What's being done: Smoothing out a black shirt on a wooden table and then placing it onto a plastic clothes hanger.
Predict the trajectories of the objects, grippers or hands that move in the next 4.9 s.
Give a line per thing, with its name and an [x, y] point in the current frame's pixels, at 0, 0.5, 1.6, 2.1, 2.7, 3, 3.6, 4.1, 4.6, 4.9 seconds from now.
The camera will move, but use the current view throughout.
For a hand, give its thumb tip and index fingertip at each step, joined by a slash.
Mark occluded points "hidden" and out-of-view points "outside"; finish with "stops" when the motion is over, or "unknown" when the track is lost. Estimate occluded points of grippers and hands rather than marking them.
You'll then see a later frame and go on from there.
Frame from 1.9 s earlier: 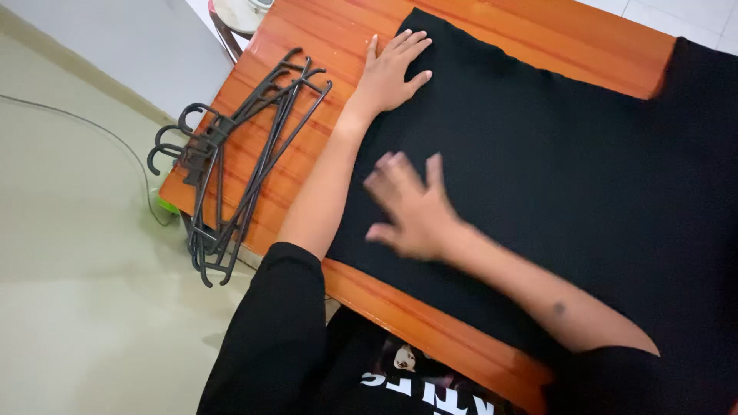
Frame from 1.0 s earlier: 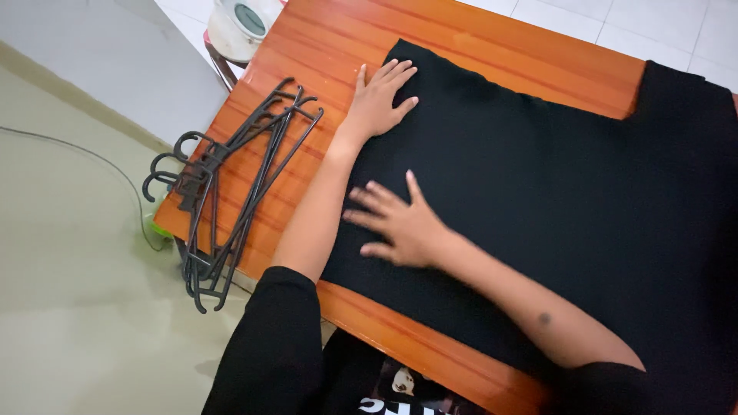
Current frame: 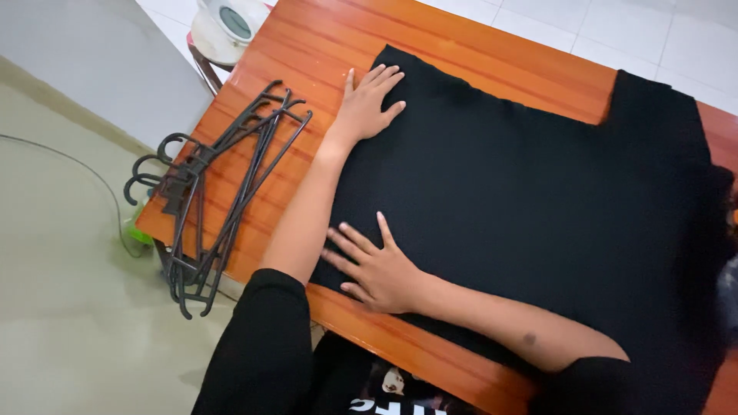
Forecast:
right hand: [345, 287]/[330, 241] [365, 233]/[365, 186] [378, 209]/[376, 168] [377, 216]/[366, 186] [379, 207]/[369, 174] [341, 278]/[342, 224] [342, 266]/[335, 225] [376, 203]/[381, 161] [378, 203]/[369, 169] [342, 264]/[331, 217]

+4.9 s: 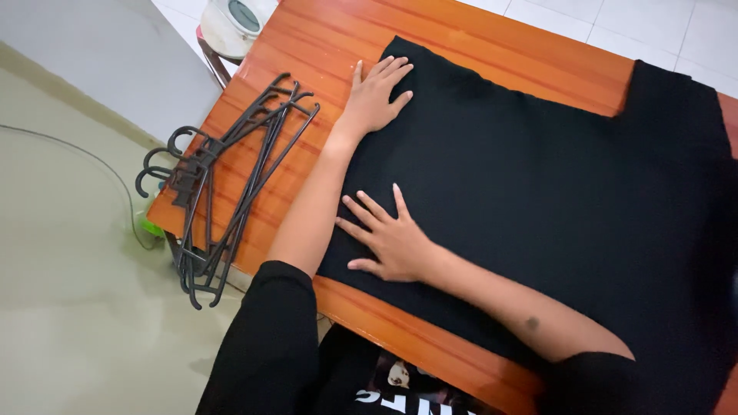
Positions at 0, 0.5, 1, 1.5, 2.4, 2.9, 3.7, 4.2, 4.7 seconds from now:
right hand: [353, 258]/[343, 211] [367, 237]/[364, 189] [383, 205]/[385, 160] [378, 204]/[376, 163] [349, 261]/[333, 222] [343, 273]/[330, 229] [377, 202]/[380, 157] [379, 204]/[382, 157] [375, 207]/[371, 165]

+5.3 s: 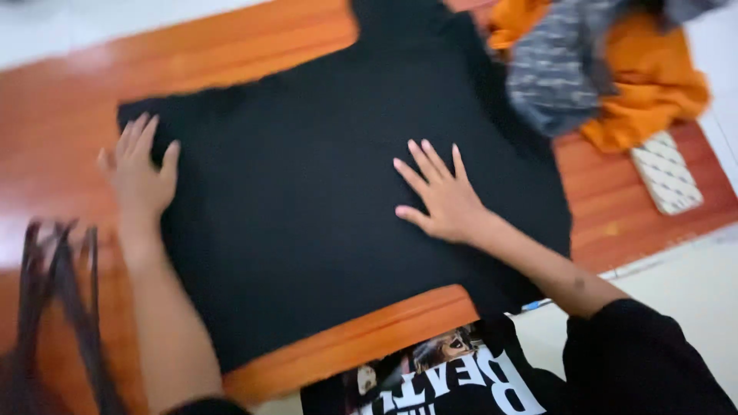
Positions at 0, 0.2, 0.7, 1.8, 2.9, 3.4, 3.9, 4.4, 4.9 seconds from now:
left hand: [176, 147]/[153, 120] [175, 155]/[153, 130] [243, 140]/[243, 101] [274, 244]/[250, 208] [248, 216]/[202, 189] [351, 256]/[322, 209] [305, 245]/[267, 208] [246, 228]/[208, 199] [269, 239]/[237, 203]
right hand: [395, 223]/[387, 177] [447, 242]/[441, 200] [472, 222]/[470, 181] [491, 218]/[498, 184] [440, 152]/[446, 115] [341, 213]/[320, 181] [340, 221]/[317, 187] [343, 219]/[322, 184] [337, 226]/[316, 194]

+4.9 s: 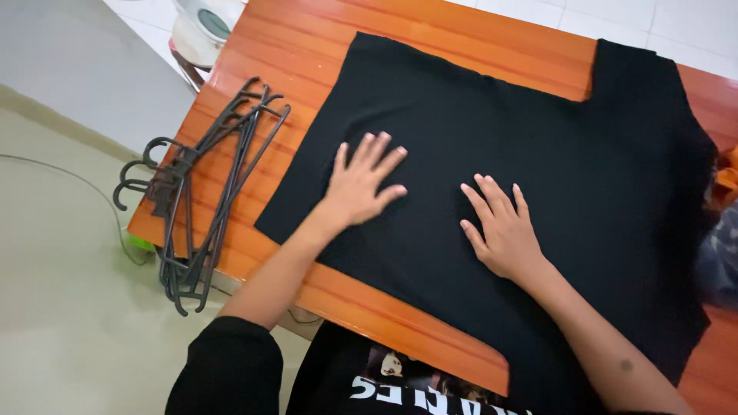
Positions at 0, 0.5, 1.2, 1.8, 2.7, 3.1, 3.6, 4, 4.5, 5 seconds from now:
left hand: [404, 195]/[402, 150] [445, 249]/[452, 200] [441, 243]/[450, 199] [397, 183]/[389, 149] [429, 225]/[433, 184] [422, 216]/[425, 178] [422, 217]/[424, 179] [431, 228]/[435, 186] [426, 219]/[427, 173] [405, 195]/[391, 148]
right hand: [465, 224]/[468, 187] [469, 226]/[469, 191] [469, 227]/[469, 193] [364, 403]/[379, 382] [399, 392]/[389, 390] [380, 395]/[377, 375] [370, 407]/[383, 384] [390, 327]/[383, 335] [439, 203]/[439, 174] [433, 206]/[432, 176]

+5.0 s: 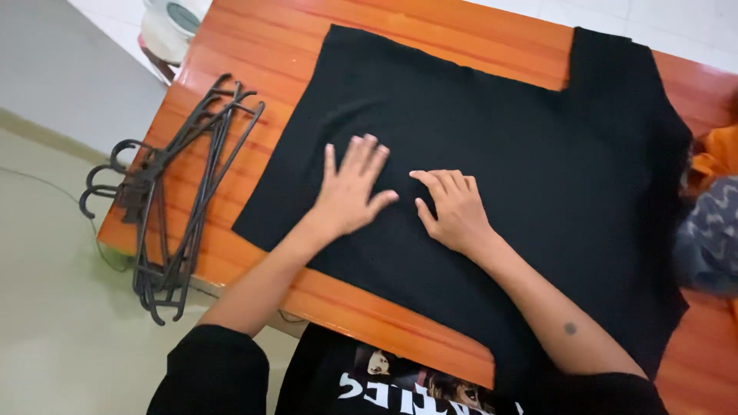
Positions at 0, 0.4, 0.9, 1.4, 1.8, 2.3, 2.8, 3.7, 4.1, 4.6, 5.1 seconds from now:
black T-shirt: [479, 207] [483, 207] [490, 205] [488, 197] [485, 194] [483, 197] [482, 198] [471, 196] [479, 194] [481, 194] [475, 192]
left hand: [390, 191]/[373, 143] [382, 184]/[374, 143] [401, 200]/[401, 156] [410, 277]/[422, 233] [413, 289]/[415, 237] [361, 223]/[339, 176] [404, 198]/[398, 151] [370, 165]/[358, 125] [371, 162]/[356, 123] stops
right hand: [418, 202]/[415, 172] [424, 203]/[423, 167] [459, 170]/[461, 145] [460, 165]/[460, 142] [449, 168]/[451, 143] [446, 170]/[448, 147] [462, 165]/[451, 147] [527, 265]/[553, 226] [468, 276]/[487, 230] [530, 274]/[557, 236] [585, 286]/[632, 260]

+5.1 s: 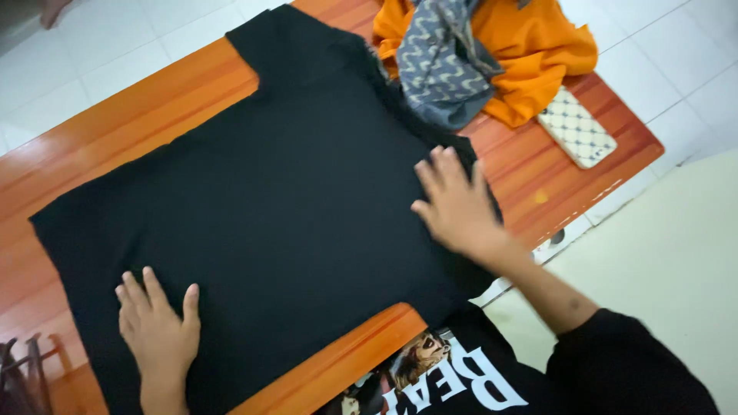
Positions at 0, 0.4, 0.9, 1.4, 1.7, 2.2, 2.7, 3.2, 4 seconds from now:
left hand: [194, 284]/[146, 270] [191, 284]/[140, 269] [233, 254]/[211, 206] [319, 229]/[318, 198] [317, 236]/[315, 203] [315, 237]/[313, 206] [314, 235]/[314, 206] [314, 236]/[313, 206] [314, 242]/[311, 210]
right hand: [412, 211]/[418, 166] [391, 231]/[384, 190] [353, 299]/[332, 261] [356, 285]/[338, 245] [397, 194]/[390, 157] [385, 203]/[381, 170] [390, 186]/[386, 160] [371, 226]/[357, 190] [382, 206]/[373, 177]

